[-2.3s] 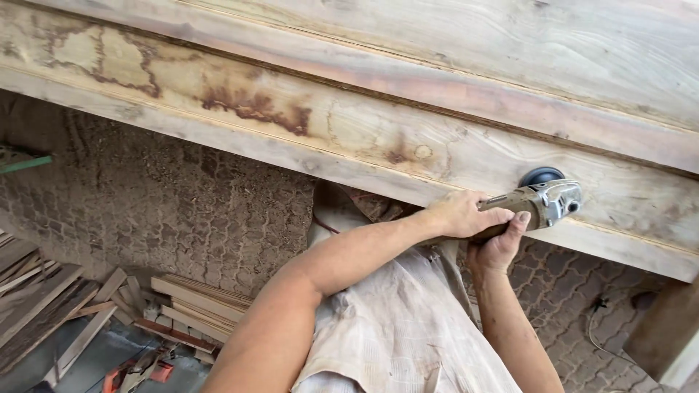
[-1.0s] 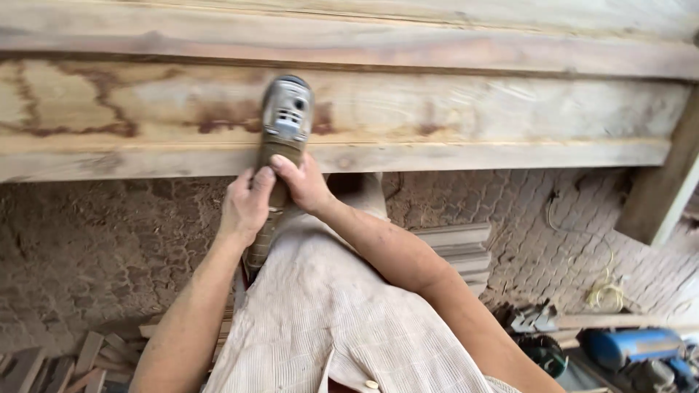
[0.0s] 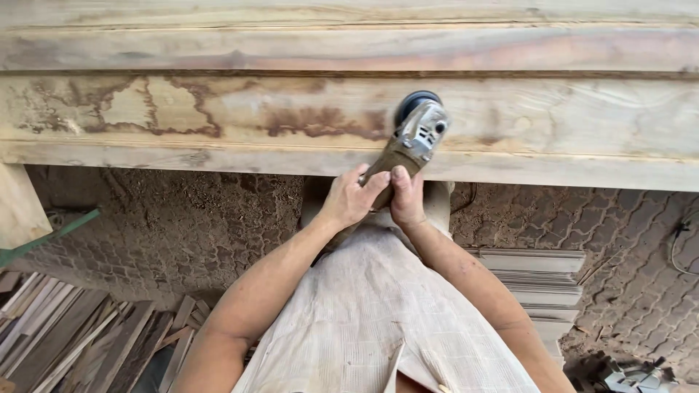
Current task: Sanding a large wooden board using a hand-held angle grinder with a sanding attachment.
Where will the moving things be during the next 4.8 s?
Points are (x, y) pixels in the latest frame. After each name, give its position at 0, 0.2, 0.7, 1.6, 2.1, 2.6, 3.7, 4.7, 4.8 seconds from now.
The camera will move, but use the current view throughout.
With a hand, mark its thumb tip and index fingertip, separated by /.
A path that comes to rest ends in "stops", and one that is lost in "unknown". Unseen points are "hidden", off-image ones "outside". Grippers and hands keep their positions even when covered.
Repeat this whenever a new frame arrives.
olive and silver angle grinder with sanding disc: (402, 156) (321, 155) (286, 165) (277, 177) (457, 153) (394, 166) (302, 158) (287, 174) (321, 178)
left hand: (386, 192)/(387, 180) (310, 176)/(305, 176) (269, 191)/(269, 183) (267, 195)/(263, 208) (449, 162)/(421, 169) (387, 181)/(371, 182) (293, 174)/(291, 180) (267, 192)/(282, 188) (314, 195)/(324, 197)
right hand: (395, 166)/(386, 166) (313, 168)/(310, 164) (278, 176)/(280, 170) (260, 188)/(273, 176) (460, 157)/(440, 150) (387, 170)/(366, 178) (288, 165)/(291, 160) (280, 192)/(283, 174) (309, 191)/(311, 179)

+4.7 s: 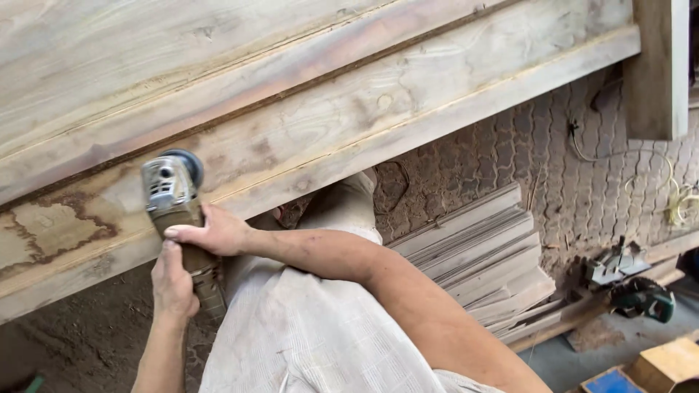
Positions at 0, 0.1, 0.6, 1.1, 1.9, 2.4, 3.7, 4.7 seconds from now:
olive and silver angle grinder with sanding disc: (180, 218) (215, 205) (377, 122) (351, 140) (327, 135) (503, 79) (507, 78) (479, 68)
left hand: (166, 246)/(186, 236) (214, 224)/(229, 222) (390, 122)/(368, 139) (365, 149)/(344, 160) (334, 148)/(341, 148) (513, 89)/(485, 104) (518, 96)/(499, 106) (497, 75)/(493, 76)
right hand: (173, 236)/(178, 221) (205, 221)/(207, 212) (365, 131)/(358, 128) (342, 147)/(335, 147) (322, 149)/(316, 145) (502, 86)/(492, 95) (508, 88)/(496, 91) (477, 81)/(462, 82)

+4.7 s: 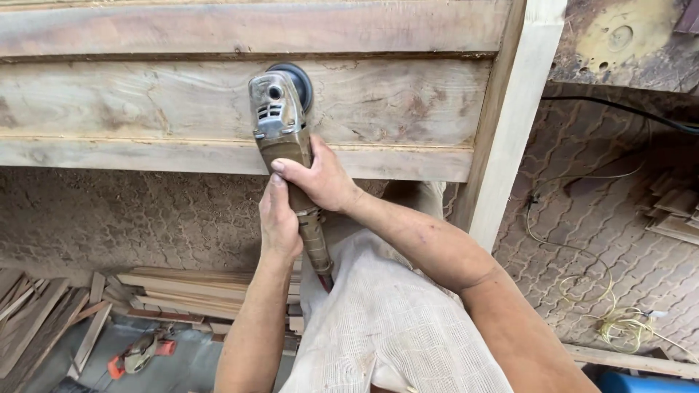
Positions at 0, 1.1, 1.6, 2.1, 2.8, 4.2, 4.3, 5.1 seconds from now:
olive and silver angle grinder with sanding disc: (287, 151) (364, 156) (343, 149) (377, 165) (427, 188) (279, 183) (299, 181) (524, 165)
left hand: (278, 175)/(300, 167) (350, 177)/(353, 183) (332, 167)/(337, 173) (366, 187)/(363, 177) (413, 216)/(407, 202) (307, 268)/(294, 276) (324, 263)/(306, 264) (472, 228)/(437, 235)
right hand: (270, 167)/(289, 153) (350, 168)/(362, 149) (332, 164)/(346, 141) (371, 183)/(365, 189) (419, 198)/(412, 192) (266, 223)/(282, 180) (291, 219)/(305, 174) (514, 165)/(512, 154)

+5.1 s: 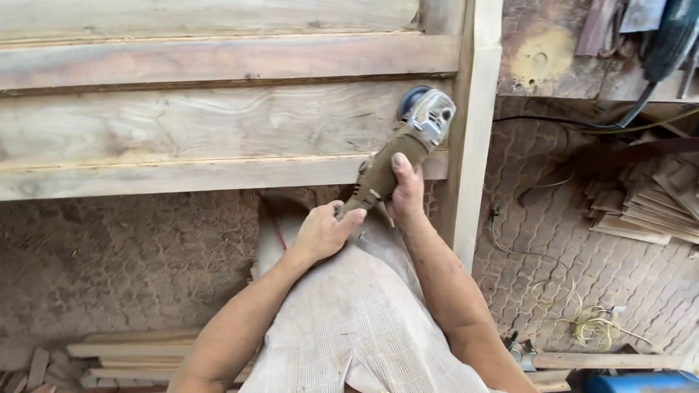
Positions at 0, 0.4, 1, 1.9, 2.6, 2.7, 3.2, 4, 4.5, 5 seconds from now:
olive and silver angle grinder with sanding disc: (401, 152) (320, 142) (348, 141) outside (58, 174) (93, 163) (271, 137) (107, 170) (118, 165) (174, 165)
left hand: (368, 213)/(346, 228) (293, 215)/(288, 233) (315, 204)/(311, 222) (29, 260)/(73, 282) (92, 243)/(134, 269) (127, 238)/(162, 264) (246, 208)/(251, 232) (128, 244)/(151, 275) (140, 241)/(167, 270) (181, 241)/(195, 265)
right hand: (394, 153)/(395, 145) (297, 158)/(304, 155) (338, 169)/(333, 159) outside (25, 200)/(53, 179) (61, 189)/(81, 169) (267, 142)/(272, 136) (73, 200)/(89, 181) (70, 195)/(98, 176) (141, 196)/(147, 177)

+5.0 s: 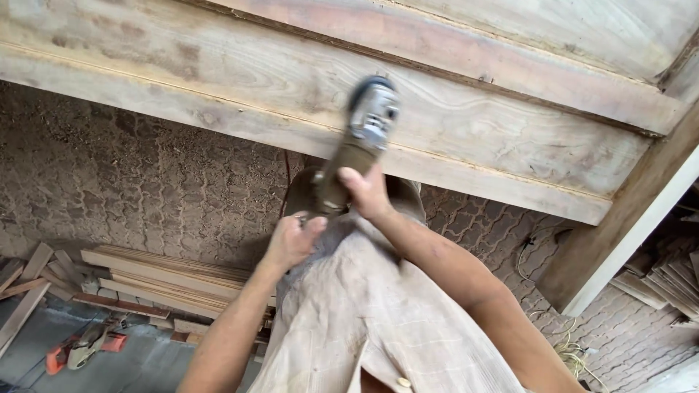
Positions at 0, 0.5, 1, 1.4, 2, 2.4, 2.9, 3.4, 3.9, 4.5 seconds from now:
olive and silver angle grinder with sanding disc: (357, 150) (323, 154) (408, 171) (208, 137) (142, 124) (325, 134) (263, 107) outside outside (6, 38)
left hand: (326, 219)/(318, 243) (298, 225)/(291, 250) (358, 230)/(335, 243) (194, 214)/(202, 237) (145, 199)/(166, 230) (282, 200)/(270, 220) (224, 177)/(224, 200) outside outside (13, 122)/(44, 165)
right hand: (331, 172)/(333, 151) (296, 173)/(303, 155) (395, 185)/(399, 171) (179, 164)/(184, 148) (116, 149)/(128, 131) (325, 142)/(323, 134) (254, 107)/(259, 112) outside outside outside

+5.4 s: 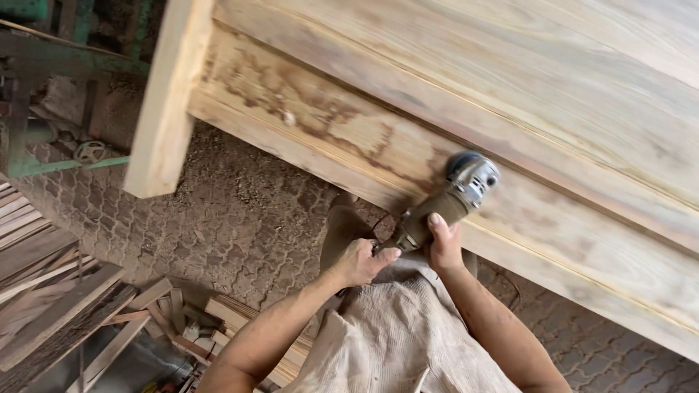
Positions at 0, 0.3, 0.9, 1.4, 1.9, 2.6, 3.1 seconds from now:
olive and silver angle grinder with sanding disc: (446, 205) (331, 143) (248, 77) (304, 120) (309, 98) (288, 139) (316, 133)
left hand: (395, 251)/(372, 268) (300, 202)/(297, 225) (244, 150)/(249, 188) (291, 189)/(294, 227) (297, 166)/(310, 182) (291, 205)/(297, 240) (318, 225)/(316, 217)
right hand: (430, 215)/(428, 206) (315, 156)/(318, 149) (226, 96)/(236, 89) (278, 140)/(284, 131) (284, 113)/(291, 108) (264, 158)/(271, 150) (286, 146)/(297, 137)

